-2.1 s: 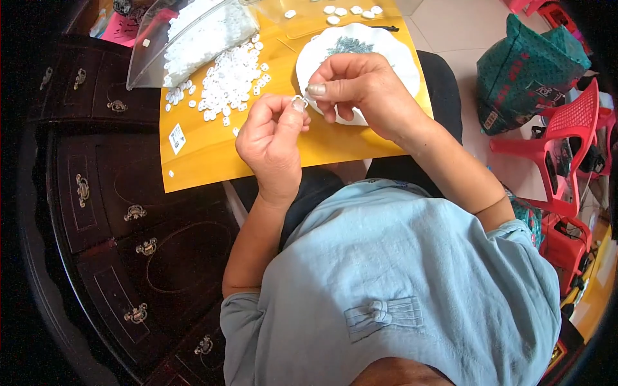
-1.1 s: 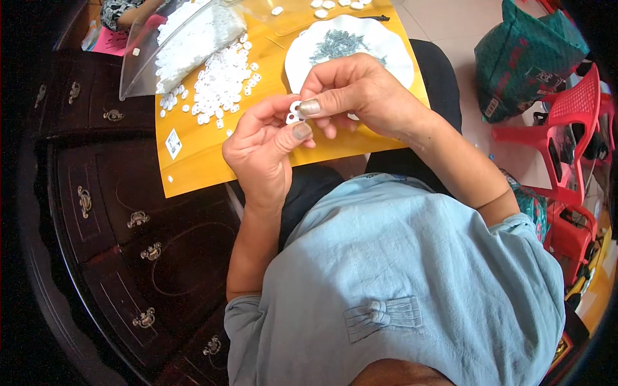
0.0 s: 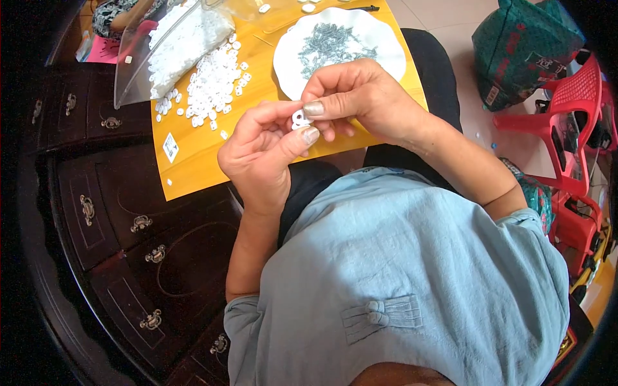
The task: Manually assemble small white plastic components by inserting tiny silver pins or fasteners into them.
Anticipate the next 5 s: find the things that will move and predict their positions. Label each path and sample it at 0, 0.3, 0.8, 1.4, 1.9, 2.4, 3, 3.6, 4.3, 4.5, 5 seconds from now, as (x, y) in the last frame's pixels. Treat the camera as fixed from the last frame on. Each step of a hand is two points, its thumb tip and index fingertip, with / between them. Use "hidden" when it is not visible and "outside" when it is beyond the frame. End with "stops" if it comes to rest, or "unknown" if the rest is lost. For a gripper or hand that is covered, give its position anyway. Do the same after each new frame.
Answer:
white plastic two-hole piece: (300, 124) (303, 122) (305, 137) (296, 130) hidden hidden hidden hidden hidden hidden hidden
white plastic two-hole piece: (300, 115) (300, 111) (303, 129) (295, 127) hidden hidden hidden hidden hidden hidden hidden
tiny silver pin: hidden hidden hidden hidden hidden hidden hidden (320, 74) (302, 98) (303, 100) (269, 136)
left hand: (307, 130)/(294, 104) (311, 128)/(293, 100) (314, 140)/(295, 116) (311, 134)/(290, 113) (268, 121)/(262, 117) (283, 122)/(278, 118) (307, 85)/(300, 79) (316, 88)/(314, 81) (291, 101)/(301, 102) (289, 103)/(301, 103) (258, 142)/(253, 138)
right hand: (308, 106)/(308, 117) (308, 104)/(309, 119) (310, 121)/(313, 134) (306, 119)/(308, 134) outside (338, 63)/(339, 53) (341, 53)/(330, 43) (327, 74)/(318, 64) (308, 95)/(311, 94) (309, 100)/(310, 97) (281, 134)/(277, 128)

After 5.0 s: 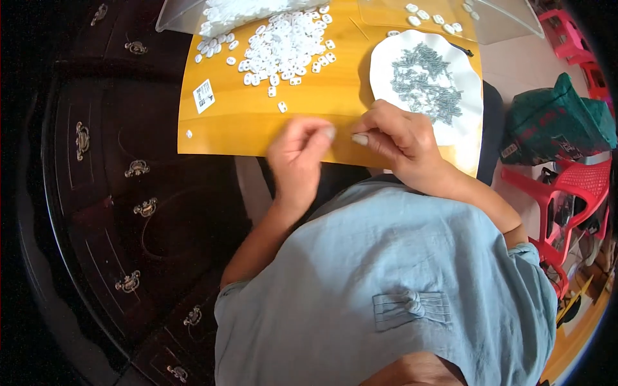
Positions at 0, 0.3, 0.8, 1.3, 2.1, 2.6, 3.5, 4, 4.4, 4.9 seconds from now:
white plastic two-hole piece: (282, 106) (283, 109) (282, 112) (337, 115) (343, 107) (353, 115) (349, 116) (346, 121) (309, 105) (308, 106)
tiny silver pin: (350, 134) (336, 144) (334, 146) (335, 102) (351, 104) (360, 113) (361, 112) (350, 120) (314, 100) (313, 100)
left hand: (326, 131)/(322, 125) (287, 114)/(280, 101) (282, 109)/(278, 100) (329, 108)/(326, 96) (342, 111)/(339, 107) (347, 115)/(347, 115) (344, 114)/(345, 115) (344, 118)/(345, 122) (301, 106)/(304, 107) (302, 107)/(305, 108)
right hand: (362, 137)/(363, 130) (346, 144)/(348, 144) (346, 146)/(346, 144) (345, 109)/(344, 104) (362, 109)/(356, 104) (369, 114)/(372, 113) (377, 113)/(374, 102) (365, 124)/(363, 118) (327, 48)/(326, 43) (324, 51)/(324, 47)

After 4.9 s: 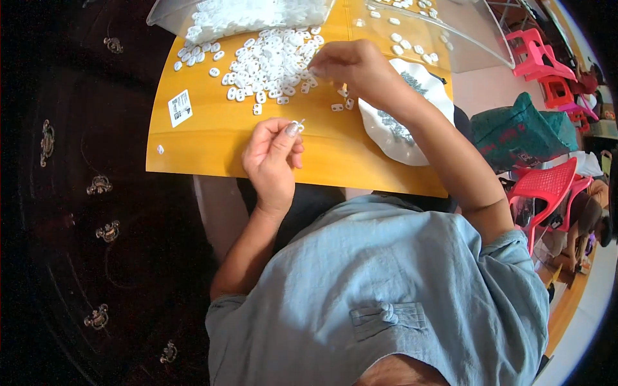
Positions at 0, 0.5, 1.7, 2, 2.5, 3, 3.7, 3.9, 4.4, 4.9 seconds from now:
white plastic two-hole piece: (297, 126) (313, 81) (325, 89) (334, 108) (357, 125) (364, 125) (374, 150) (376, 156) (376, 161) hidden
white plastic two-hole piece: (314, 70) (315, 132) (327, 154) (352, 133) (374, 117) (372, 119) (383, 141) (385, 149) (377, 157) hidden
tiny silver pin: (302, 121) hidden hidden (339, 101) (363, 124) hidden hidden hidden hidden hidden
left hand: (291, 127)/(293, 128) (300, 84)/(310, 83) (310, 89)/(323, 86) (320, 104)/(326, 99) (349, 124)/(351, 122) (359, 124)/(359, 124) (382, 157)/(370, 127) (386, 164)/(372, 135) (385, 167)/(373, 146) (331, 115)/(330, 105)
right hand: (317, 72)/(316, 68) (324, 136)/(318, 124) (331, 167)/(327, 152) (355, 141)/(352, 137) (382, 115)/(375, 119) (382, 124)/(374, 126) (394, 142)/(386, 151) (395, 151)/(389, 159) (389, 157)/(385, 164) (468, 29)/(470, 28)

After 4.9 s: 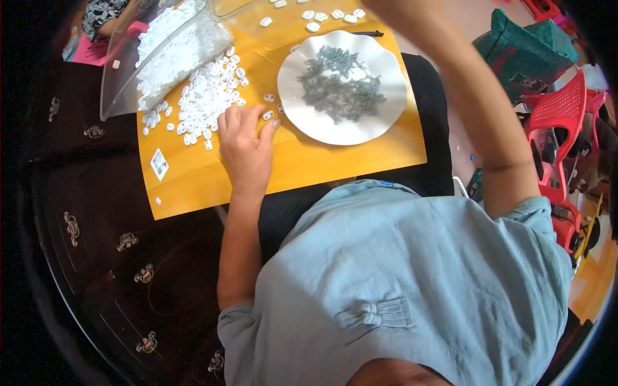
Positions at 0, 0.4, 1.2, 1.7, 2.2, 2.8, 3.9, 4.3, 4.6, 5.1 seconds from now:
white plastic two-hole piece: (268, 115) (271, 115) (269, 126) (268, 134) (268, 134) (268, 134) (268, 134) (268, 133) (261, 137) (287, 132)
tiny silver pin: hidden hidden hidden hidden hidden (309, 77) (295, 159) (300, 151) (300, 142) (289, 121)
left hand: (272, 121)/(265, 114) (274, 122)/(267, 117) (276, 116)/(274, 110) (265, 66)/(263, 62) (265, 70)/(264, 69) (272, 85)/(280, 84) (285, 160)/(288, 162) (269, 140)/(265, 132) (258, 134)/(256, 133) (275, 130)/(286, 129)
right hand: outside (338, 56)/(334, 47) (350, 82)/(347, 76) (349, 107)/(348, 99) (353, 109)/(352, 101) (322, 83)/(315, 71) (313, 154)/(307, 151) (310, 150)/(311, 146) (310, 143)/(311, 138) (300, 126)/(300, 123)

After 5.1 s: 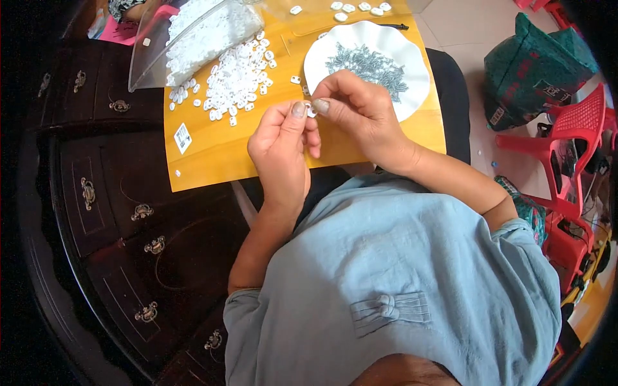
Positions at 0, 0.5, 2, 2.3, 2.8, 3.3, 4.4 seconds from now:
white plastic two-hole piece: (309, 109) (309, 109) (315, 118) (308, 121) (306, 121) (311, 124) (307, 119)
tiny silver pin: (311, 100) (312, 104) (320, 114) (313, 118) (314, 114) (317, 124) (318, 115)
left hand: (298, 108)/(308, 108) (305, 113)/(308, 106) (309, 118)/(310, 119) (307, 121)/(307, 122) (300, 121)/(303, 122) (307, 125)/(310, 125) (307, 121)/(309, 125)
right hand: (321, 105)/(322, 103) (320, 107)/(321, 106) (326, 112)/(331, 112) (320, 121)/(324, 118) (327, 110)/(323, 102) (335, 127)/(330, 117) (335, 36)/(336, 31)

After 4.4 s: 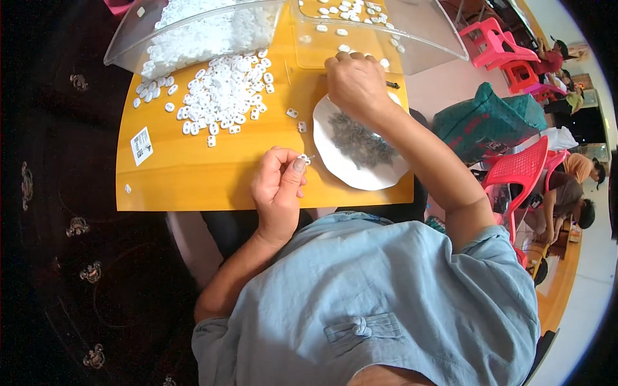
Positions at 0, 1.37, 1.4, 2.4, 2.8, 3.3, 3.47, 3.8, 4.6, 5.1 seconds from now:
white plastic two-hole piece: (303, 159) (334, 156) (334, 155) (337, 152) (337, 150) (351, 172) (354, 178) (363, 183) (334, 150) (354, 168)
white plastic two-hole piece: hidden (370, 131) (370, 132) (344, 144) (340, 143) (344, 161) (347, 168) (354, 174) (328, 146) (348, 159)
left hand: (299, 160)/(299, 165) (329, 154)/(331, 154) (328, 154)/(330, 152) (332, 150)/(331, 149) (331, 151)/(331, 148) (358, 181)/(352, 150) (361, 187)/(352, 156) (375, 191)/(360, 160) (346, 147)/(332, 132) (353, 174)/(347, 150)
right hand: (335, 79)/(336, 73) (378, 139)/(381, 131) (379, 139)/(380, 130) (357, 150)/(353, 142) (356, 147)/(349, 143) (362, 160)/(355, 168) (366, 166)/(357, 176) (375, 172)/(364, 181) (352, 151)/(357, 158) (368, 155)/(365, 170)

